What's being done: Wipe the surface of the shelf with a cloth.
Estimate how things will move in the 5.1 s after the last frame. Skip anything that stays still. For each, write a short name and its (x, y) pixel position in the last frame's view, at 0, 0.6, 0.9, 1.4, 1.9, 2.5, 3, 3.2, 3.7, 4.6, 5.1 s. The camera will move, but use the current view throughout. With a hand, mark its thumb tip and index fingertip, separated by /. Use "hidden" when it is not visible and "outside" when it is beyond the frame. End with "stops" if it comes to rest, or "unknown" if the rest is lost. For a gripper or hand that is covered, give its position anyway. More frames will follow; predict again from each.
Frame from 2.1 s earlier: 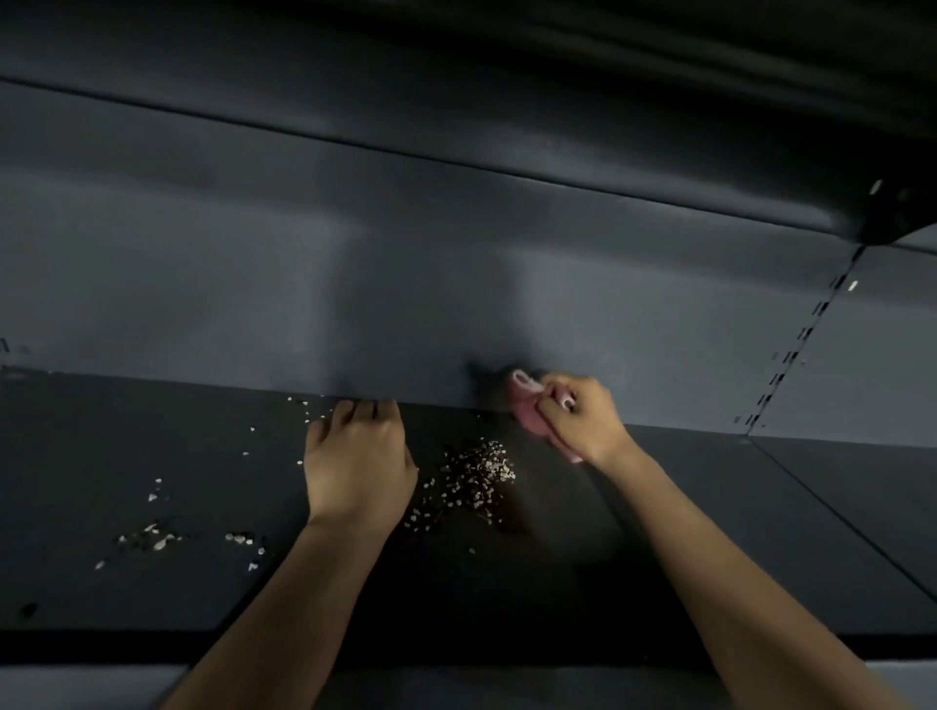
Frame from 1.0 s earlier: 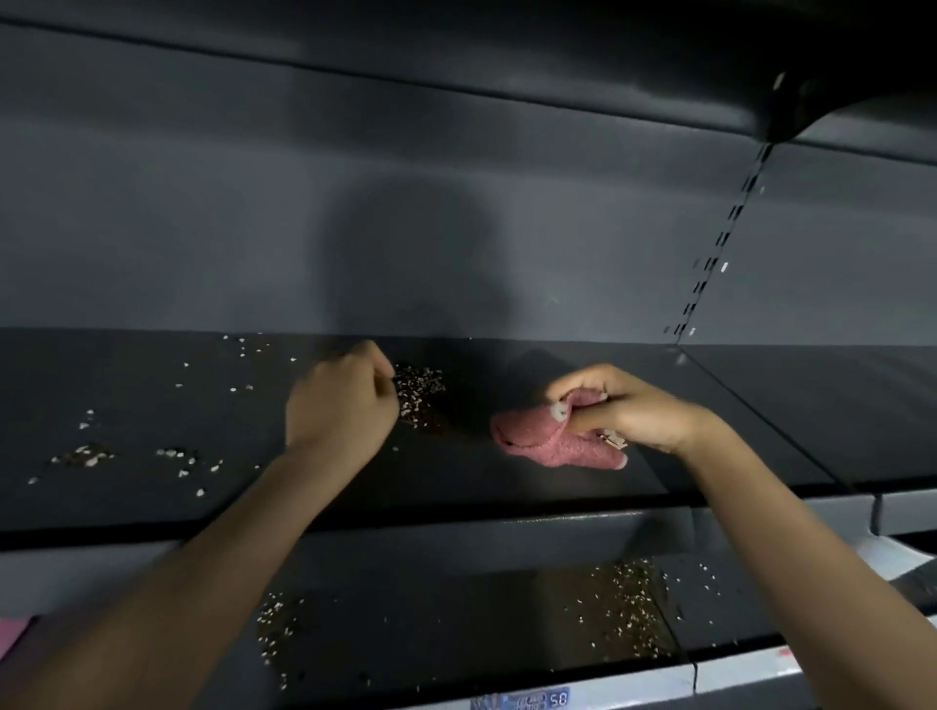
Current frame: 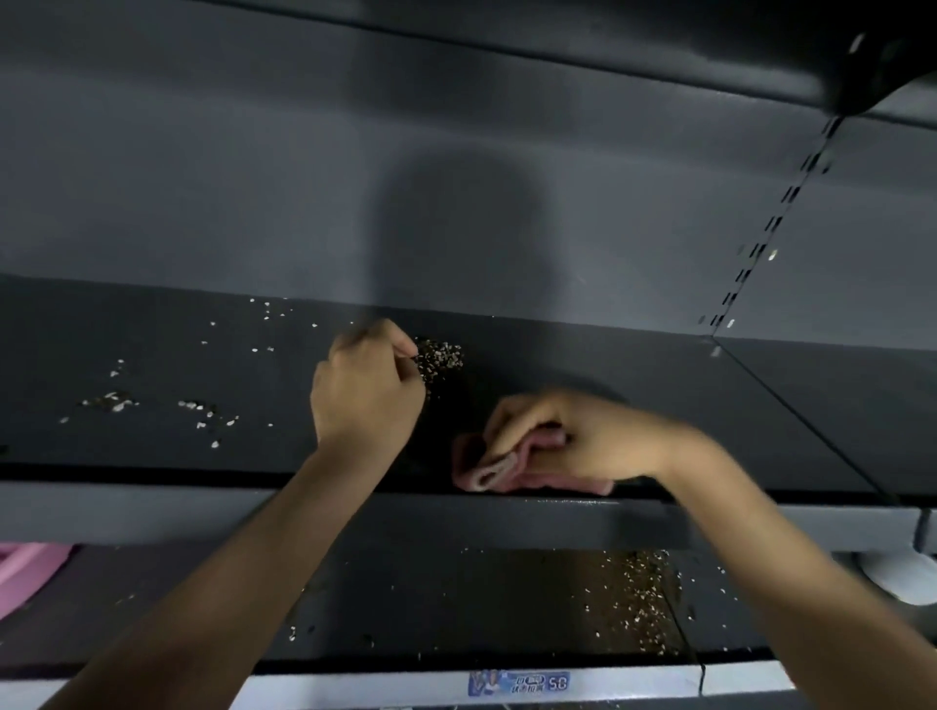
pink cloth: (515, 464) (395, 406) (369, 432) (360, 355) (450, 322) (503, 319) (478, 308) (514, 317) (523, 317) (451, 327) (444, 324)
pile of crumbs: (438, 359) (418, 351) stops
left hand: (390, 361)/(411, 348) (282, 363)/(315, 340) (256, 366)/(290, 337) (241, 343)/(274, 322) (257, 355)/(286, 330) (325, 328)/(343, 319) (303, 351)/(322, 337) (296, 350)/(317, 337) (336, 358)/(353, 348) (349, 364)/(363, 351) (337, 353)/(356, 345)
right hand: (518, 464)/(481, 459) (397, 409)/(372, 387) (360, 441)/(334, 420) (372, 364)/(353, 343) (444, 296)/(442, 296) (509, 344)/(502, 317) (472, 294)/(456, 290) (523, 320)/(510, 304) (522, 302)/(512, 299) (462, 317)/(426, 303) (457, 318)/(416, 309)

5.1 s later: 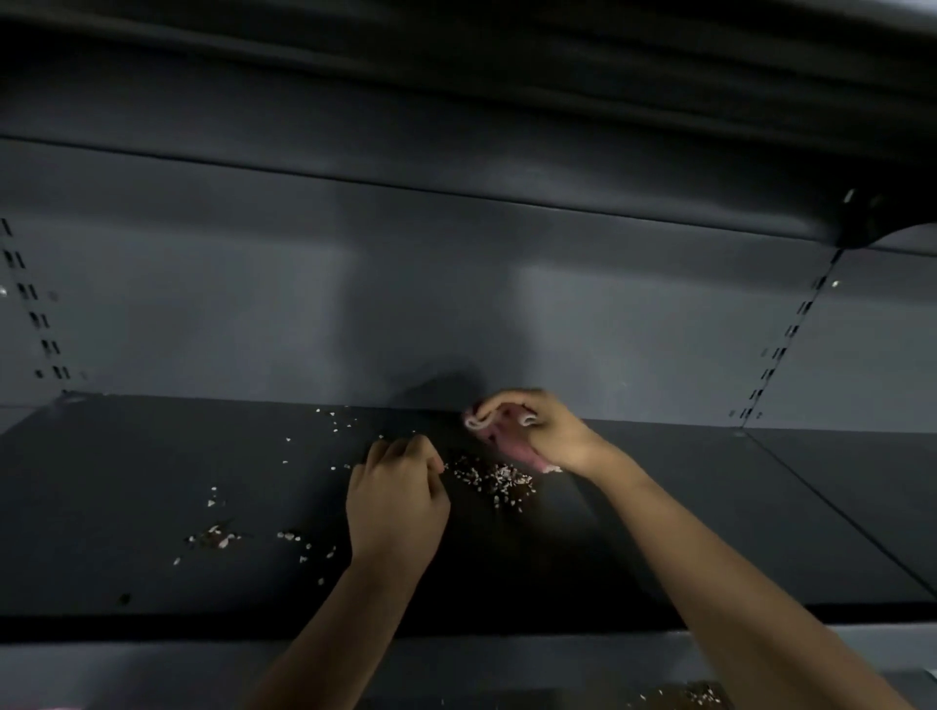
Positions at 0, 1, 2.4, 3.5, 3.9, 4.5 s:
pink cloth: (509, 438) (371, 446) (370, 429) (343, 407) (313, 413) (330, 397)
pile of crumbs: (498, 483) (340, 509) (319, 496) (328, 490) stops
left hand: (422, 477)/(440, 469) (283, 500)/(301, 483) (238, 440)/(255, 428) (220, 453)/(224, 439) (223, 433)/(232, 421) (222, 433)/(232, 422)
right hand: (520, 431)/(484, 425) (375, 465)/(355, 445) (372, 444)/(359, 417) (360, 420)/(328, 403) (335, 415)/(302, 404) (353, 397)/(317, 382)

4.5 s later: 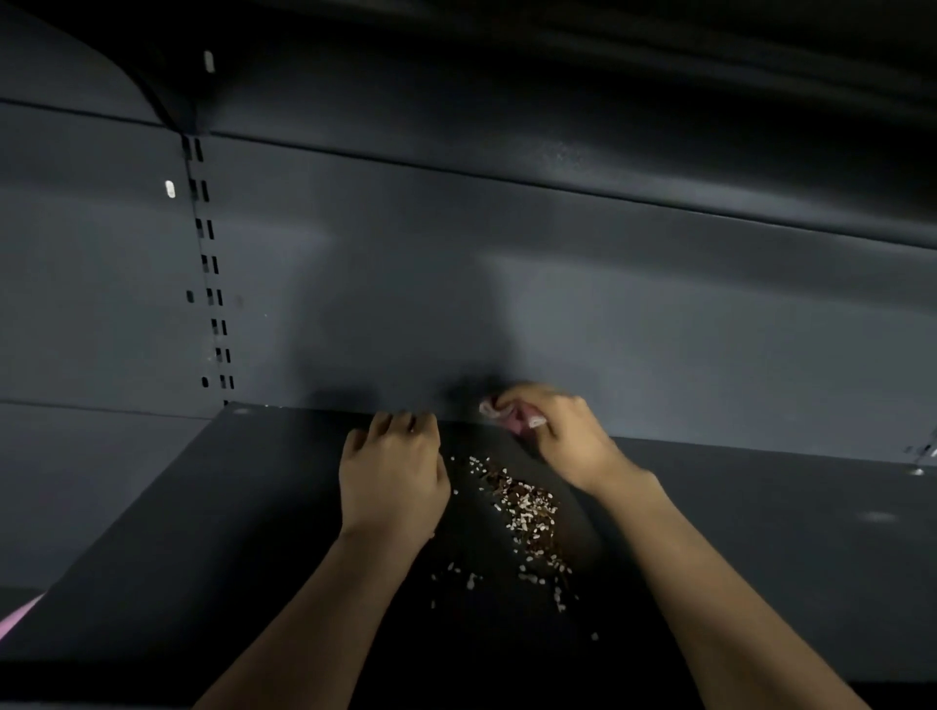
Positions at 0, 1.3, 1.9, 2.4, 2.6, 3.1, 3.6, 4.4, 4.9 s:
pink cloth: (514, 417) (528, 467) (553, 484) (541, 474) (561, 482) (654, 566) (658, 607) (601, 624) (454, 627)
pile of crumbs: (529, 517) (533, 532) (533, 536) (533, 539) (535, 551) (535, 551) (535, 551) (541, 544) (557, 545)
left hand: (423, 454)/(428, 443) (413, 444)/(416, 438) (410, 444)/(416, 443) (392, 466)/(406, 465) (397, 500)/(411, 499) (382, 503)/(400, 506) (383, 503)/(398, 504) (368, 506)/(383, 511) (358, 497)/(372, 495)
right hand: (539, 418)/(500, 401) (535, 458)/(506, 468) (567, 467)/(522, 467) (561, 493)/(521, 469) (576, 479)/(541, 443) (707, 562)/(645, 535) (649, 606)/(654, 605) (611, 611)/(573, 595) (462, 624)/(448, 597)

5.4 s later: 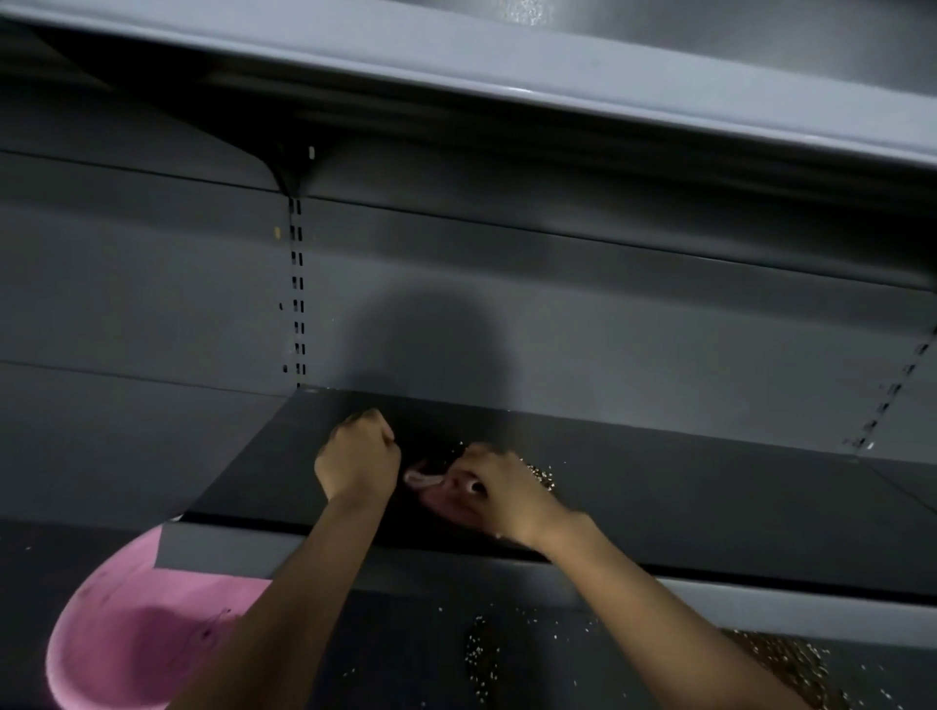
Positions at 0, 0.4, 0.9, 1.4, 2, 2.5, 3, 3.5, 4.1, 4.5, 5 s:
pink cloth: (448, 495) (429, 508) (432, 521) (527, 496) (648, 481) (542, 453) (445, 431) (527, 444) (431, 410) (428, 411) (477, 494)
pile of crumbs: (537, 476) (522, 474) (522, 474) (522, 474) (522, 474) (503, 471) (418, 462) (402, 464) stops
left hand: (377, 437)/(386, 433) (343, 442)/(355, 437) (347, 441)/(358, 437) (353, 441)/(362, 437) (362, 444)/(372, 444) (371, 444)/(381, 442) (362, 443)/(376, 440) (353, 438)/(367, 433) (323, 430)/(335, 427) (316, 431)/(329, 426) (288, 444)/(303, 445)
right hand: (451, 490)/(446, 480) (429, 504)/(426, 494) (434, 526)/(432, 513) (540, 495)/(520, 491) (644, 458)/(655, 478) (539, 450)/(548, 448) (455, 446)/(457, 431) (533, 424)/(531, 431) (419, 408)/(436, 425) (444, 407)/(428, 397) (492, 466)/(504, 445)

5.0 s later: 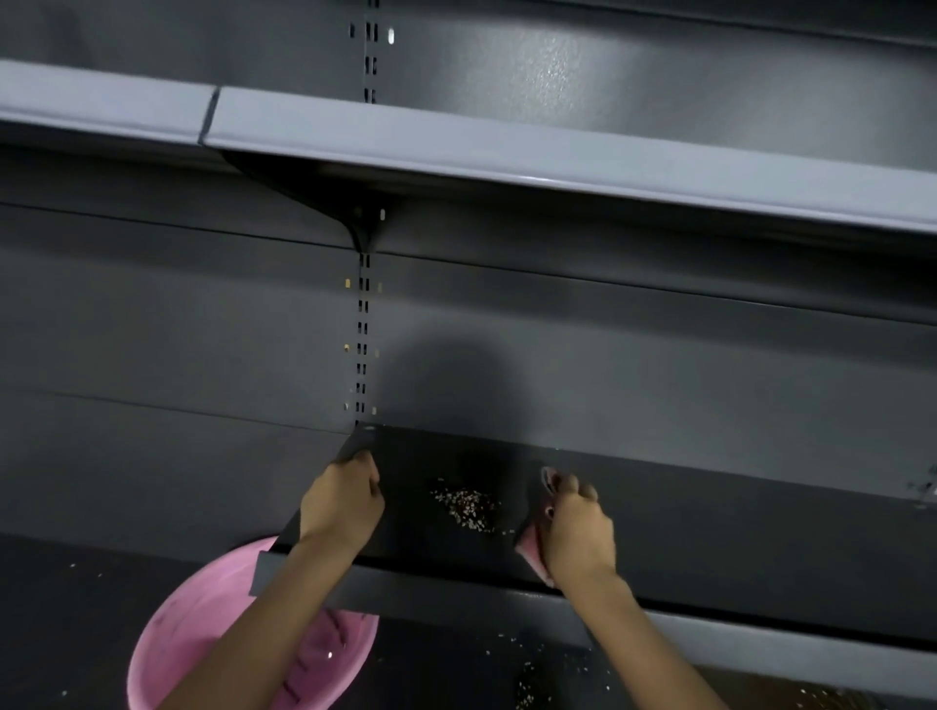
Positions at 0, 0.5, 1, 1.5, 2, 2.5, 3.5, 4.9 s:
pink cloth: (539, 533) (510, 511) (479, 504) (428, 542) (419, 504) (449, 472) (481, 457) (391, 441)
pile of crumbs: (468, 507) (468, 507) (442, 499) (439, 488) (416, 488) (393, 487) stops
left hand: (361, 480)/(374, 482) (368, 481)/(378, 477) (369, 483)/(375, 478) (373, 481)/(380, 474) (355, 462)/(374, 453) (348, 464)/(365, 456) (338, 467)/(352, 456) (337, 461)/(354, 450)
right hand: (553, 506)/(562, 485) (522, 481)/(534, 464) (506, 485)/(507, 471) (429, 545)/(418, 530) (431, 506)/(413, 489) (461, 469)/(451, 448) (490, 443)/(492, 435) (399, 432)/(376, 430)

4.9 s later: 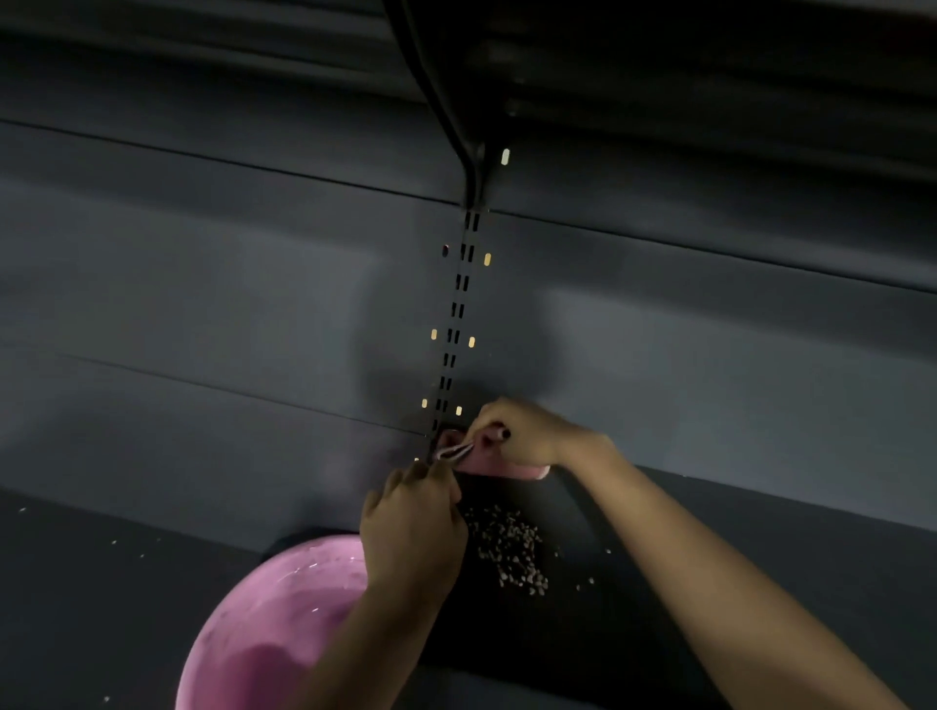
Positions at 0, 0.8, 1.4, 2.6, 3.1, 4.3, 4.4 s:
pink cloth: (486, 455) (575, 489) (583, 483) (667, 526) (704, 536) (657, 550) (692, 608)
left hand: (437, 494)/(455, 477) (445, 511)/(463, 505) (475, 526)/(498, 516) (504, 529)/(523, 522) (454, 560)/(473, 551) (496, 579)/(522, 570) (469, 565)/(493, 560)
right hand: (497, 445)/(467, 440) (579, 491)/(565, 490) (586, 485)/(576, 492) (670, 524)/(669, 506) (714, 517)/(716, 512) (654, 551)/(646, 530) (706, 609)/(670, 587)

